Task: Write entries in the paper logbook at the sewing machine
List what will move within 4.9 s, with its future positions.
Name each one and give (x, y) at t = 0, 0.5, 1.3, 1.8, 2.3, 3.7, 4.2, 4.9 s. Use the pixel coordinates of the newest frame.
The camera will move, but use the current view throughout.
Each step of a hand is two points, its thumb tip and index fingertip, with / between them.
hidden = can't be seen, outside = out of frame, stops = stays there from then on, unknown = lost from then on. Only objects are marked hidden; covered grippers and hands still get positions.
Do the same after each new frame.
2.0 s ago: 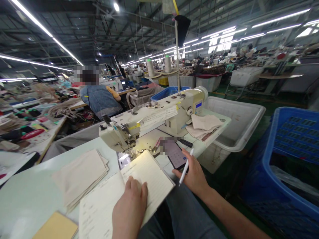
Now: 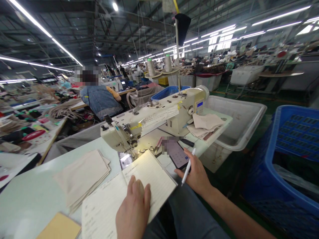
white pen: (188, 167) (188, 167) (188, 167) (190, 167) (191, 168) (195, 168) stops
left hand: (143, 191)/(142, 186) (145, 188)/(141, 185) (146, 186)/(142, 184) (147, 187)/(141, 182) (145, 185)/(141, 181) stops
right hand: (178, 169)/(184, 151) (178, 169)/(185, 151) (178, 169)/(185, 151) (178, 169)/(186, 151) (179, 170)/(186, 151) (185, 170)/(189, 151) (186, 167)/(191, 152) (187, 166)/(188, 153)

